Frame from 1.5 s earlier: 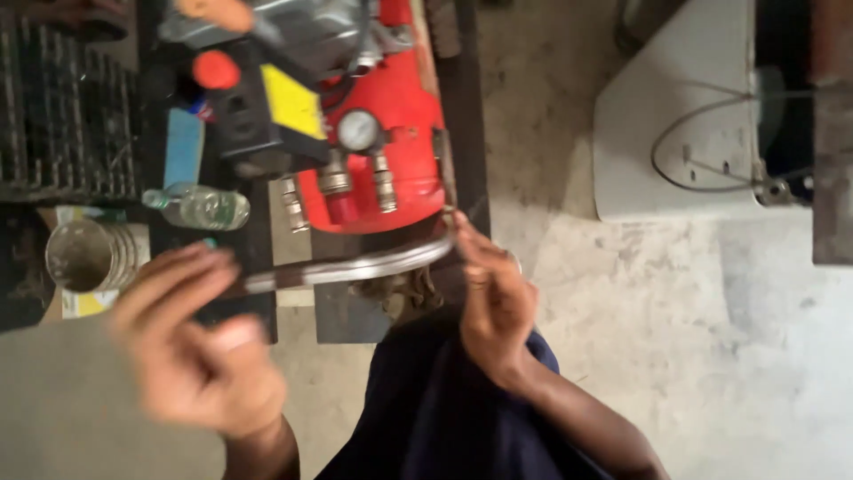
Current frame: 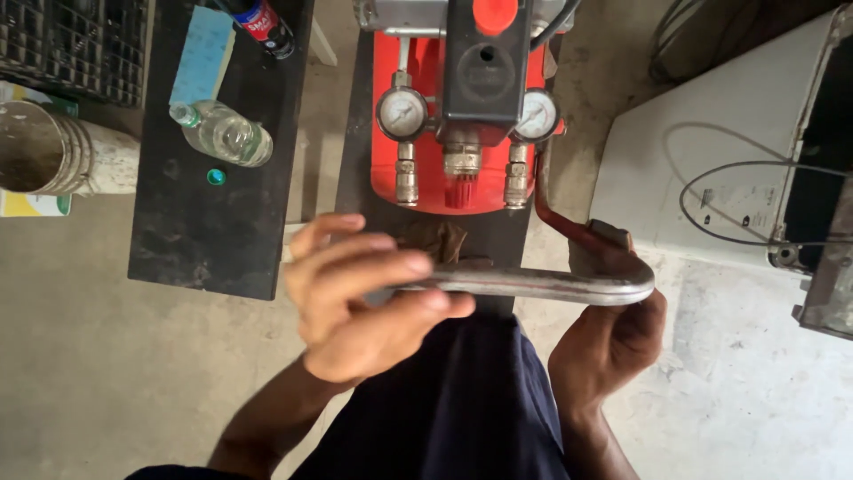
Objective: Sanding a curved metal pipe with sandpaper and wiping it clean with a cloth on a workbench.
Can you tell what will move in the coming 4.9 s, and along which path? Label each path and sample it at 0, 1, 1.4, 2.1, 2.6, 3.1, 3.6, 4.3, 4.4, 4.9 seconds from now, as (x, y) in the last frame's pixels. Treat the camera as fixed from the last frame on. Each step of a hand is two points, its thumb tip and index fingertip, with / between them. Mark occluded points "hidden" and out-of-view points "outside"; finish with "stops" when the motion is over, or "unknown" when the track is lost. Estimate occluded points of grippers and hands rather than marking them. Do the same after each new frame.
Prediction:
worn tan sandpaper piece: (602, 248) hidden hidden hidden hidden hidden hidden hidden outside (465, 209)
left hand: (474, 300)/(439, 287) (388, 253)/(398, 222) (384, 221)/(400, 174) (371, 224)/(386, 177) (426, 235)/(402, 212) (582, 189)/(531, 146) (562, 279)/(491, 275) (571, 350)/(478, 288) (569, 346)/(477, 284) (430, 322)/(485, 257)
right hand: (623, 278)/(611, 265) (631, 340)/(562, 319) (678, 313)/(563, 324) (678, 300)/(646, 295) (655, 260)/(614, 246) (631, 258)/(602, 249) (600, 267)/(583, 243) (550, 285)/(569, 262) (563, 297)/(596, 275) (528, 252)/(531, 251)

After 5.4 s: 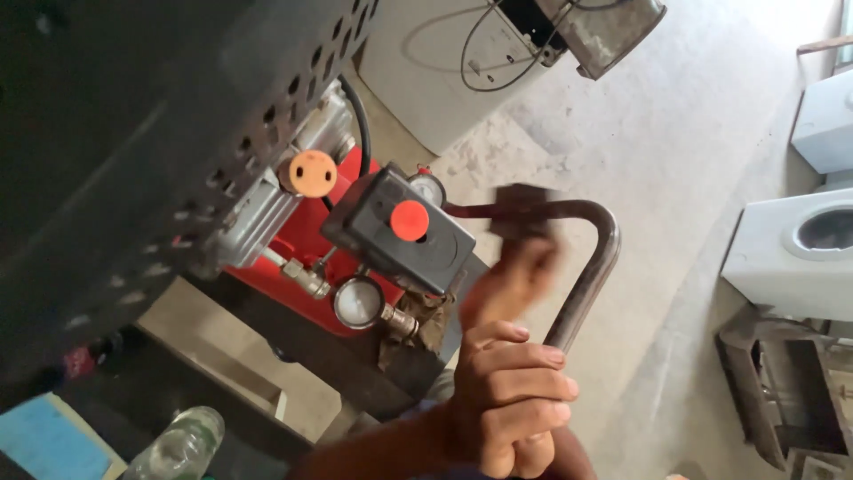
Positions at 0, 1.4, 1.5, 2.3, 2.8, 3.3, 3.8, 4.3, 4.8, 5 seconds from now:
worn tan sandpaper piece: (521, 211) (497, 209) (484, 212) (406, 306) stops
dark grey sandpaper sheet: hidden hidden hidden (457, 277) (443, 272) (521, 266) (597, 304) (845, 265) (634, 300) (702, 314)
left hand: (521, 417)/(556, 412) (520, 409)/(537, 376) (526, 412)/(539, 367) (440, 417)/(436, 404) (441, 444)/(434, 436) outside/(426, 476) outside outside outside outside
right hand: (524, 239)/(519, 253) (566, 168)/(484, 216) (560, 154)/(494, 216) (422, 297)/(426, 285) (444, 278)/(466, 273) (523, 262)/(524, 252) (582, 369)/(547, 304) (783, 277)/(840, 257) (633, 333)/(592, 319) (688, 343)/(636, 329)

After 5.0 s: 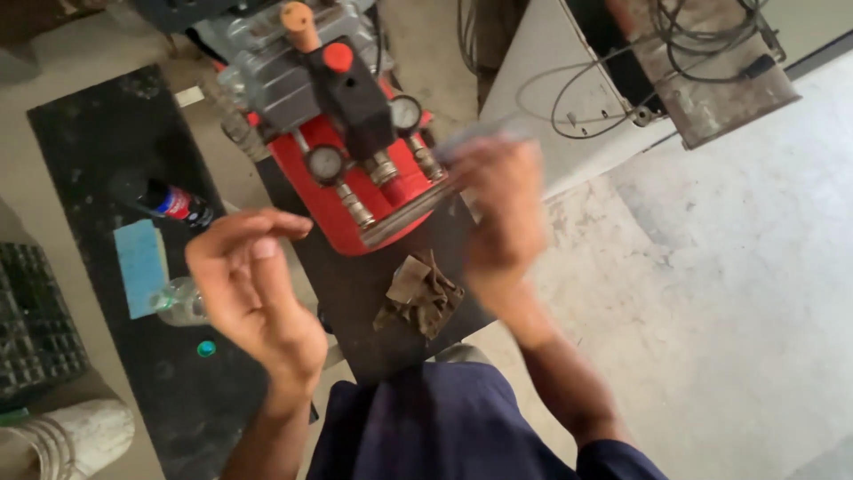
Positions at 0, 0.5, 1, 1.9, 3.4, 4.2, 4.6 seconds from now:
dark grey sandpaper sheet: (477, 141) (490, 169) (512, 163) (527, 133) (491, 160) (356, 236) (394, 215)
left hand: (264, 242)/(267, 228) (400, 166)/(415, 156) (404, 158)/(412, 150) (405, 163)/(409, 160) (401, 157)/(409, 153) (131, 322)/(208, 216) (65, 424)/(136, 278)
right hand: (483, 187)/(449, 168) (477, 177)/(479, 159) (505, 167)/(503, 150) (516, 173)/(527, 185) (513, 169)/(483, 158) (362, 245)/(385, 227) (302, 291)/(369, 269)

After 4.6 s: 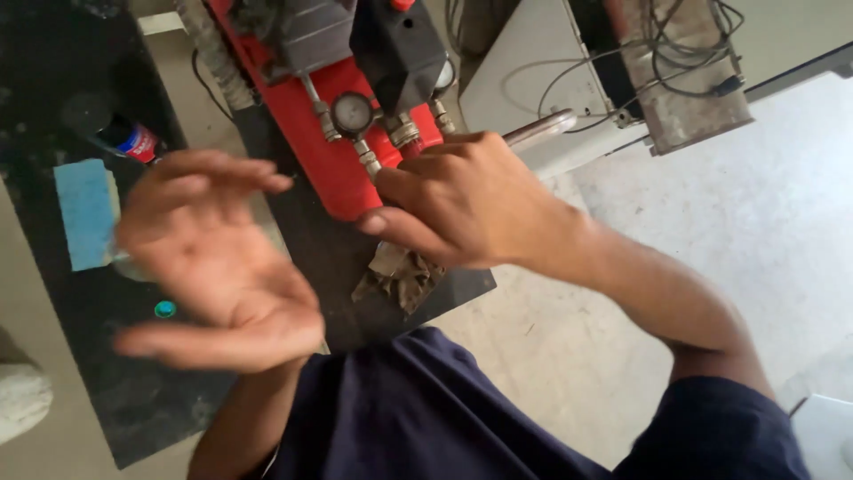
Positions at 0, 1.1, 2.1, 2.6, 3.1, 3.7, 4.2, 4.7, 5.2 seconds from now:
dark grey sandpaper sheet: (461, 165) (549, 124) (448, 171) (526, 139) (560, 128) (551, 137) (500, 152) (516, 153) (523, 145)
left hand: (128, 348)/(201, 188) (256, 291)/(311, 208) (404, 124)/(419, 103) (439, 157)/(466, 28) (481, 137)/(494, 50) (501, 137)/(513, 60) (507, 139)/(518, 69) (526, 135)/(527, 67) (509, 134)/(519, 71)
right hand: (365, 231)/(416, 220) (544, 163)/(537, 143) (421, 245)/(397, 209) (514, 185)/(529, 128) (542, 164)/(586, 126) (531, 158)/(556, 137) (525, 152)/(537, 134) (535, 157)/(553, 132) (541, 154)/(562, 123)

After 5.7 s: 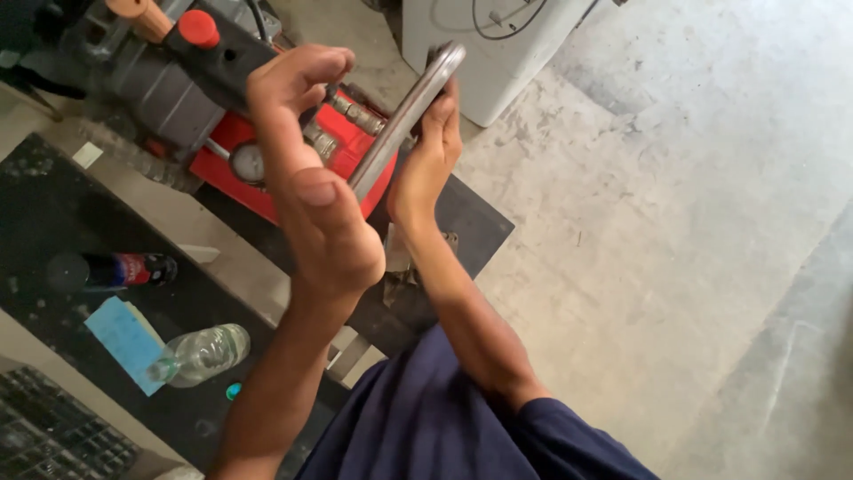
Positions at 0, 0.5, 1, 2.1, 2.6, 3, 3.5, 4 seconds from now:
dark grey sandpaper sheet: (431, 93) (419, 134) (422, 131) (434, 92) (426, 132) (450, 62) (438, 56) (437, 199)
left hand: (313, 183)/(341, 64) (314, 175)/(342, 64) (311, 175)/(339, 64) (326, 168)/(349, 61) (339, 171)/(360, 63) (328, 175)/(345, 62) (323, 165)/(349, 60) (317, 171)/(337, 63)
right hand: (448, 106)/(449, 72) (442, 114)/(442, 84) (443, 122)/(446, 81) (452, 95)/(445, 65) (450, 113)/(437, 90) (461, 99)/(460, 46) (461, 90)/(443, 60) (472, 199)/(458, 179)

